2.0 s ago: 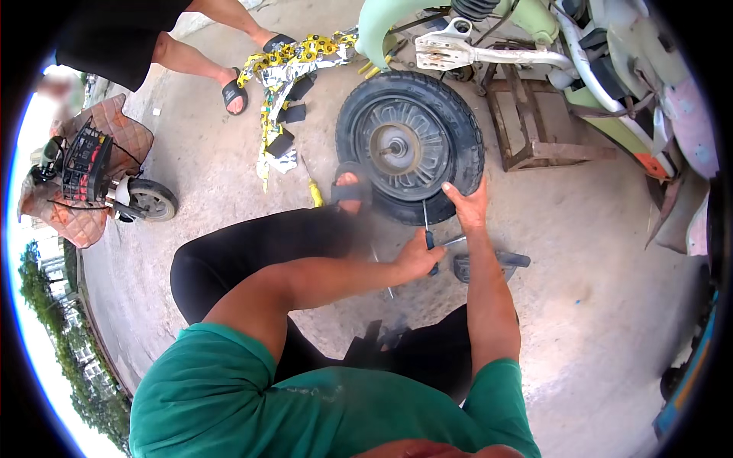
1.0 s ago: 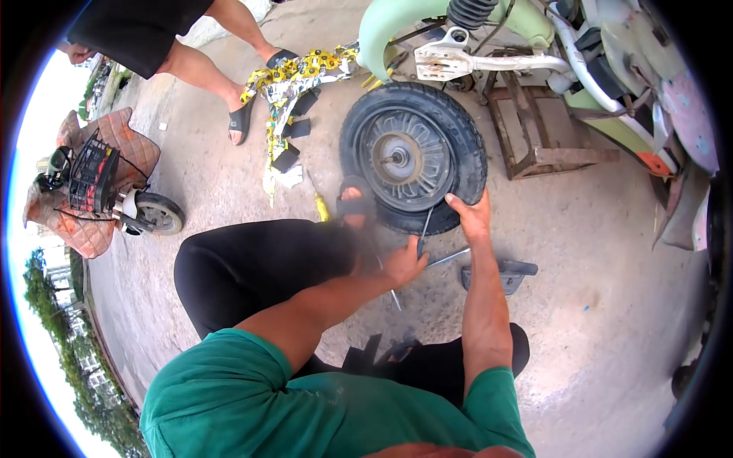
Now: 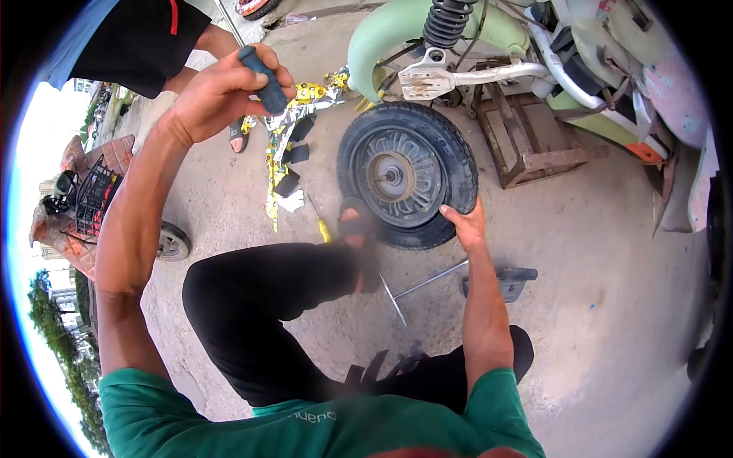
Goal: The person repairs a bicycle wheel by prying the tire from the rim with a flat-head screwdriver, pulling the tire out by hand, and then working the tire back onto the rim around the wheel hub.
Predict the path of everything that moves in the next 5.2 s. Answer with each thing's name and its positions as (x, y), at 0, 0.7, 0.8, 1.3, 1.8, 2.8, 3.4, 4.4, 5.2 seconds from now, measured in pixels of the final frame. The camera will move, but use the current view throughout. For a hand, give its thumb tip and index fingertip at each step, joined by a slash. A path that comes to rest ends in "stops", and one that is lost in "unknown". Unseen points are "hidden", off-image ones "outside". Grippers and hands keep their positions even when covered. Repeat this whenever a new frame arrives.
dark blue-handled flat-head screwdriver: (247, 53) (407, 178) (408, 179) (427, 196) (425, 195) (440, 162) (427, 194) (425, 141) (476, 129)
left hand: (270, 87)/(283, 76) (398, 190)/(393, 188) (403, 187)/(393, 191) (429, 217)/(420, 206) (422, 212)/(416, 201) (445, 184)/(434, 181) (433, 208)/(419, 214) (434, 145)/(440, 132) (484, 136)/(475, 119)
right hand: (444, 207)/(461, 187) (452, 213)/(470, 192) (453, 212)/(470, 190) (454, 213)/(469, 190) (454, 214)/(469, 192) (458, 216)/(474, 191) (456, 214)/(471, 191) (454, 211)/(471, 191) (461, 164)/(484, 149)

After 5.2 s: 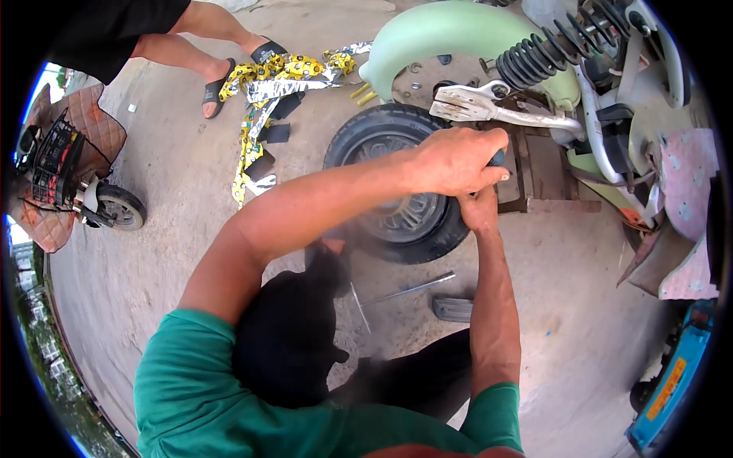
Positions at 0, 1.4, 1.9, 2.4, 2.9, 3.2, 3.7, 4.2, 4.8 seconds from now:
dark blue-handled flat-head screwdriver: (490, 163) hidden hidden (367, 163) (374, 161) (371, 158) (366, 143) (368, 119) (395, 102)
left hand: (498, 175)/(491, 151) (352, 175)/(346, 169) (362, 177)/(358, 176) (364, 170)/(359, 172) (373, 168)/(368, 169) (384, 171)/(382, 153) (370, 150)/(376, 144) (370, 131)/(376, 128) (403, 90)/(400, 90)

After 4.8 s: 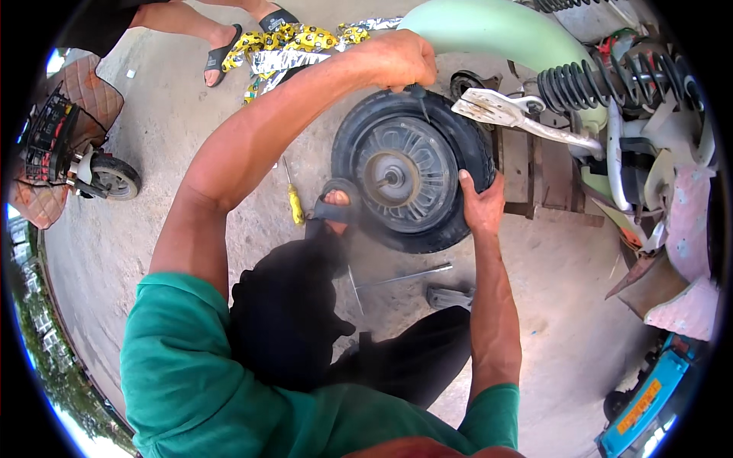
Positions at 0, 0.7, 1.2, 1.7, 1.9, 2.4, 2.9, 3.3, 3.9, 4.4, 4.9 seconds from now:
dark blue-handled flat-head screwdriver: (418, 92) (421, 91) (406, 88) (406, 91) (392, 96) (410, 84) (366, 146) (367, 151) (371, 158) (370, 153) (378, 157)
left hand: (429, 80)/(425, 79) (429, 81)/(427, 79) (405, 70)/(407, 71) (405, 73)/(402, 76) (386, 80)/(385, 83) (413, 60)/(407, 62) (352, 156)/(354, 151) (367, 159)/(363, 173) (367, 165)/(368, 177) (376, 158)/(371, 172) (378, 164)/(377, 179)
right hand: (463, 173)/(493, 170) (453, 128)/(490, 114) (453, 137)/(493, 126) (447, 149)/(491, 127) (445, 147)/(489, 124) (445, 148)/(487, 123) (443, 147)/(487, 123) (448, 146)/(491, 123) stops

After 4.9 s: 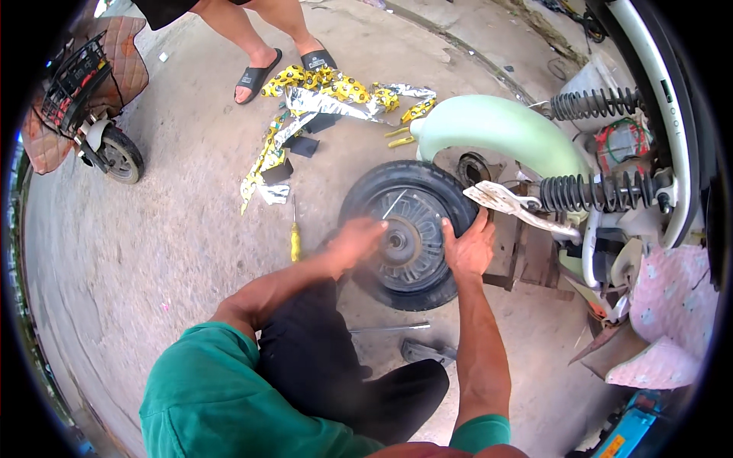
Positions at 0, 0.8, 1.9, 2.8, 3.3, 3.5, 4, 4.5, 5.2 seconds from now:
dark blue-handled flat-head screwdriver: (384, 218) (371, 221) (412, 144) (390, 141) (387, 143) (376, 150) (354, 156) (333, 163) (333, 163)
left hand: (383, 224)/(378, 238) (375, 229)/(376, 204) (430, 114)/(417, 138) (390, 82)/(390, 105) (379, 80)/(383, 100) (367, 89)/(370, 108) (384, 155)/(366, 147) (425, 178)/(412, 155) (407, 175)/(391, 160)
right hand: (448, 224)/(487, 208) (444, 222)/(484, 204) (446, 216)/(486, 200) (450, 209)/(490, 204) (445, 204)/(481, 205) (444, 206)/(480, 207) (447, 208)/(482, 210) (452, 223)/(485, 222) (451, 267)/(462, 275)

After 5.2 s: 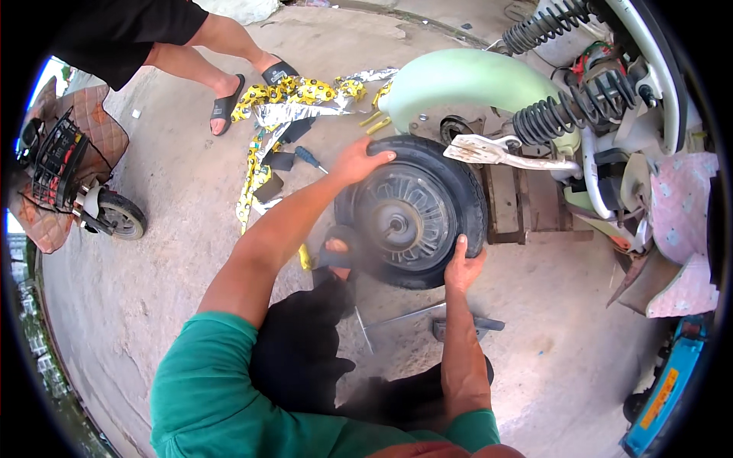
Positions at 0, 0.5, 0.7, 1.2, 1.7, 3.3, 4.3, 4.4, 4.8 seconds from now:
dark blue-handled flat-head screwdriver: (317, 165) (317, 165) (317, 165) (317, 165) (321, 172) (420, 217) (439, 251) (443, 270) (476, 285)
left hand: (392, 156)/(375, 147) (350, 198)/(346, 203) (350, 199)/(348, 206) (342, 201)/(342, 205) (315, 172)/(322, 161) (409, 219)/(420, 215) (444, 261)/(435, 271) (452, 268)/(444, 280) (491, 294)/(476, 293)
right hand: (461, 236)/(476, 242) (453, 186)/(478, 179) (453, 187)/(477, 177) (447, 189)/(471, 167) (451, 194)/(475, 171) unknown

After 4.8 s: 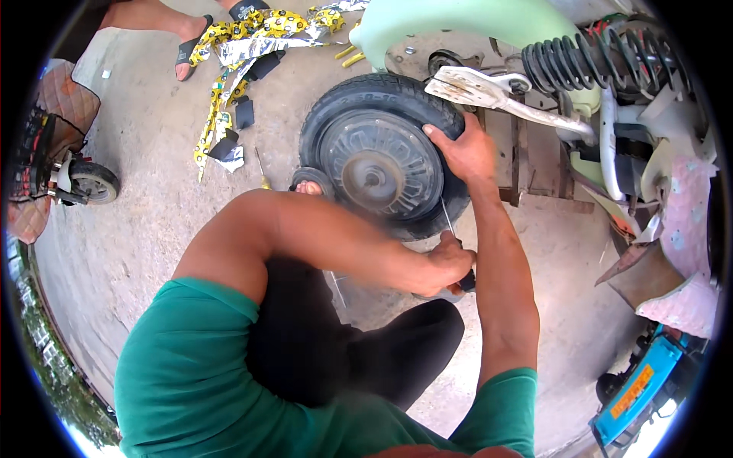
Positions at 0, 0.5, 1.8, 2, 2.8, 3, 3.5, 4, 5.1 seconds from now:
dark blue-handled flat-head screwdriver: (457, 246) (437, 244) (414, 192) (420, 193) (411, 189) (411, 187) (409, 188) (414, 192) (397, 256)
left hand: (473, 256)/(457, 252) (448, 256)/(436, 254) (404, 191)/(411, 180) (410, 199)/(414, 188) (411, 195)/(403, 175) (416, 193)/(407, 175) (411, 194)/(406, 176) (408, 195)/(411, 183) (417, 255)/(409, 257)
right hand: (428, 130)/(461, 116) (435, 137)/(474, 129) (446, 172)/(478, 174) stops

